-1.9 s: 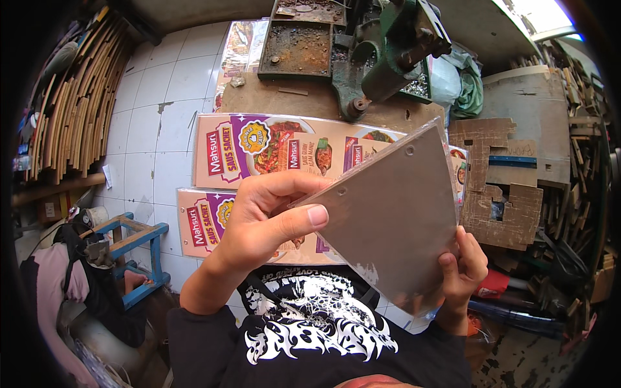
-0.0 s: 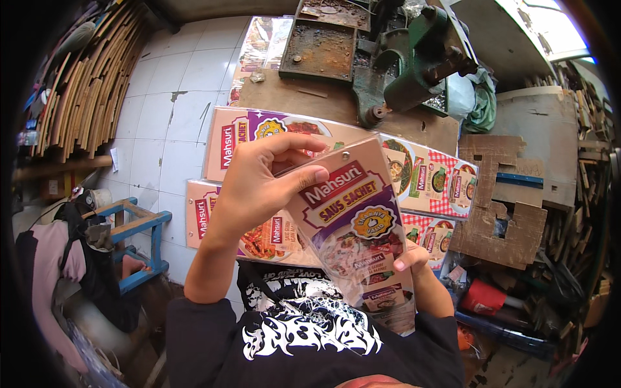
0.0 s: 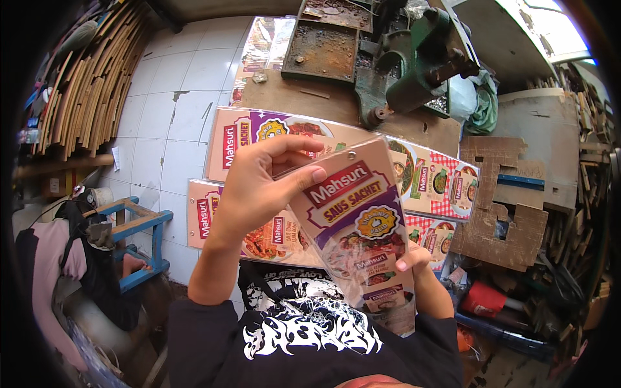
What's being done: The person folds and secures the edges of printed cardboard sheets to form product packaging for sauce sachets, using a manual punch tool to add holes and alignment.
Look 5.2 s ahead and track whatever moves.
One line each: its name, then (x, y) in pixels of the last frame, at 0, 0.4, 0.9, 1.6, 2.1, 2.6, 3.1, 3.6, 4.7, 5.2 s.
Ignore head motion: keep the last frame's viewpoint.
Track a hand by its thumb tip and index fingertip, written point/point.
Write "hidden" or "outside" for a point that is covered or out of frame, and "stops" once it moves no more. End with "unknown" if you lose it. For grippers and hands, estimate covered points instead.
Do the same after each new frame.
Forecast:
Mahsuri printed sachet hanger sheet: (363, 238) (371, 242) (365, 242) (362, 244) (358, 248) (343, 254) (329, 244) (328, 233) (338, 227) (350, 227)
left hand: (322, 175)/(320, 148) (311, 195)/(315, 169) (306, 176)/(310, 162) (303, 171)/(302, 157) (326, 166)/(330, 154) (285, 175)/(285, 173) (270, 167)/(269, 168) (268, 163)/(268, 164) (277, 159)/(282, 155) (277, 148)/(283, 137)
right hand: (401, 264)/(362, 223) (409, 265)/(370, 214) (404, 267)/(371, 215) (401, 269)/(364, 218) (395, 280)/(357, 238) (367, 271)/(338, 254) (351, 244)/(330, 238) (346, 230)/(332, 225) (360, 227)/(344, 219) (362, 228)/(347, 218)

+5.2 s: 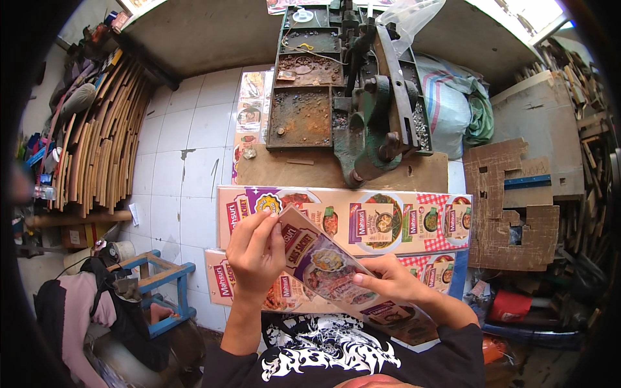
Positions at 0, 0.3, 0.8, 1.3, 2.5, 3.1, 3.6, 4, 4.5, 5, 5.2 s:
Mahsuri printed sachet hanger sheet: (343, 281) (349, 281) (348, 282) (348, 282) (345, 286) (348, 281) (357, 282) (351, 283) (351, 278) stops
left hand: (270, 224)/(273, 215) (280, 226)/(283, 217) (282, 223)/(282, 217) (282, 222)/(283, 214) (270, 223)/(268, 211) (279, 220)/(285, 202) (309, 217)/(315, 202) (294, 217)/(297, 216) (288, 212)/(292, 214) (292, 216)/(294, 219) (297, 217)/(301, 218)
right hand: (355, 279)/(343, 270) (361, 278)/(348, 268) (359, 279)/(345, 267) (359, 282)/(347, 267) (350, 279)/(337, 265) (363, 277)/(347, 268) (378, 267)/(364, 260) (362, 270)/(353, 268) (410, 165)/(405, 156) (384, 8)/(380, 1) (369, 5)/(364, 1)

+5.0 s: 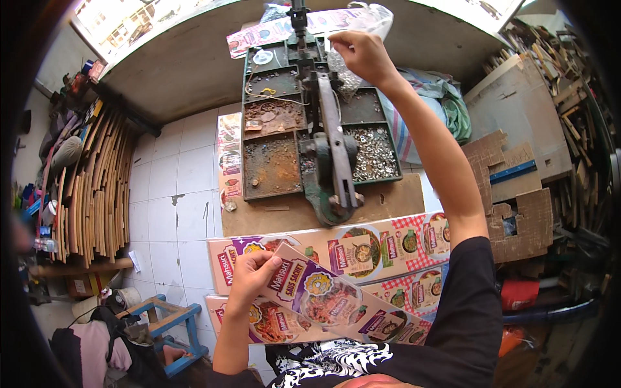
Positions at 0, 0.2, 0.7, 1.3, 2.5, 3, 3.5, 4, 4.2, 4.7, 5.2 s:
Mahsuri printed sachet hanger sheet: (342, 306) (340, 303) (337, 298) (335, 295) (332, 294) (338, 300) (343, 300) (341, 303) (334, 305) stops
thin metal pick tool: hidden hidden hidden hidden hidden (340, 23) (430, 224) (303, 242) (294, 242) (275, 247) (277, 245)
left hand: (277, 259)/(281, 261) (282, 259)/(286, 259) (286, 261)/(289, 261) (285, 260)/(289, 260) (285, 259)/(288, 259) (284, 255)/(287, 254) (284, 250)/(287, 243) stops
right hand: (334, 42)/(330, 35) (324, 36)/(319, 33) (331, 40)/(331, 40) (331, 45)/(332, 44) (329, 38)/(328, 37) (339, 24)/(333, 25) (435, 221)/(435, 203) (306, 242)/(301, 238) (287, 230)/(281, 225) (280, 239)/(271, 235) (285, 243)/(276, 241)

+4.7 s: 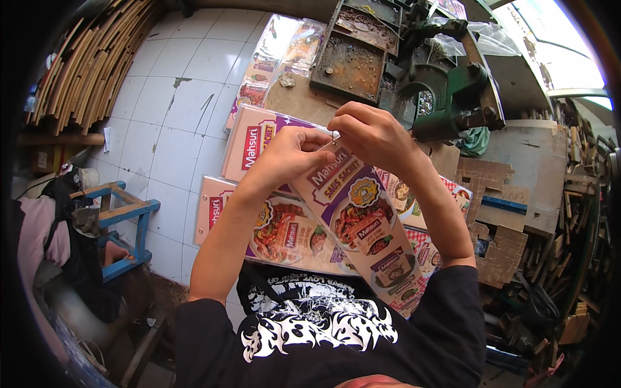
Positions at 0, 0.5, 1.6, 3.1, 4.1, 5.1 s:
thin metal pick tool: (332, 142) (333, 142) (348, 137) hidden hidden hidden
left hand: (337, 157)/(334, 146) (335, 153)/(337, 147) (333, 146)/(334, 147) (328, 158)/(339, 148) (335, 188)/(343, 154) (341, 180)/(351, 159)
right hand: (342, 136)/(338, 126) (342, 143)/(337, 135) (347, 146)/(348, 128) (354, 156)/(350, 149) (363, 169)/(364, 160) (356, 168)/(358, 157)

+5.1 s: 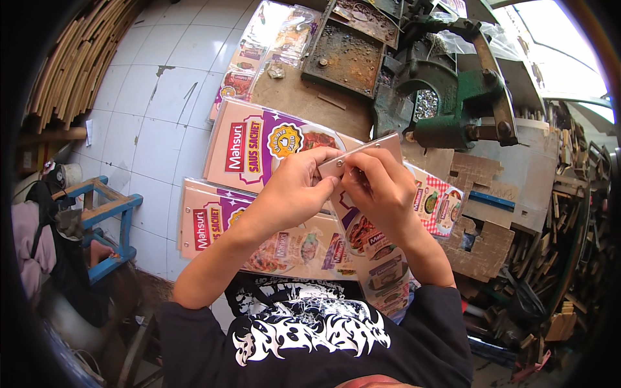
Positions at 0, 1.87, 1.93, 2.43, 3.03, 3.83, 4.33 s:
Mahsuri printed sachet hanger sheet: (371, 241) (369, 245) (370, 246) (368, 250) (367, 251) (366, 248) (366, 255)
thin metal pick tool: hidden (390, 175) (391, 178) hidden hidden (382, 163) (366, 186)
left hand: (333, 182)/(344, 159) (341, 176)/(346, 159) (344, 176)/(351, 162) (343, 180)/(354, 167) (342, 181)/(354, 163) (342, 188)/(356, 174) (341, 189)/(352, 167)
right hand: (351, 171)/(354, 160) (380, 159)/(385, 155) (376, 161)/(381, 156) (368, 175)/(372, 167) (365, 181)/(366, 167) (376, 175)/(381, 168) (365, 179)/(368, 175)

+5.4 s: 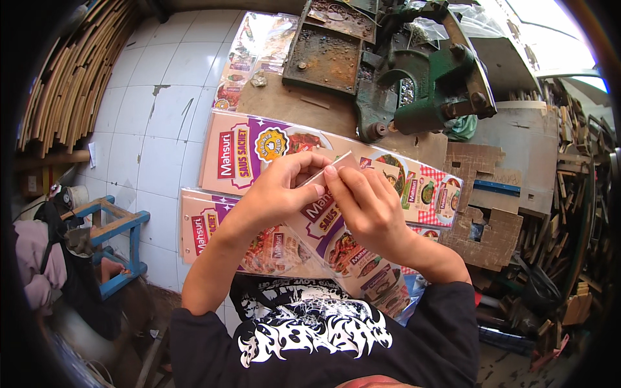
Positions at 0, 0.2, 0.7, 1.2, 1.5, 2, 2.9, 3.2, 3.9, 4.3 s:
Mahsuri printed sachet hanger sheet: (355, 252) (355, 248) (359, 242) (356, 241) (357, 246) (371, 252) (320, 242) (322, 243) (319, 245) (325, 241)
thin metal pick tool: hidden hidden (394, 171) (365, 200) (362, 203) (376, 205) (469, 205) (471, 41) hidden hidden
left hand: (325, 190)/(334, 168) (324, 189)/(332, 174) (324, 182)/(331, 162) (308, 146)/(324, 151) (304, 142)/(313, 143) (330, 153)/(327, 155) (182, 210)/(179, 206) (184, 208)/(177, 204) (179, 223)/(166, 202) (182, 211)/(173, 190)
right hand: (347, 199)/(336, 167) (360, 183)/(349, 166) (396, 174)/(393, 164) (367, 206)/(358, 202) (364, 208)/(357, 205) (377, 209)/(368, 207) (466, 205)/(466, 197) (470, 42)/(467, 42) (474, 181)/(479, 171) (449, 242)/(441, 228)

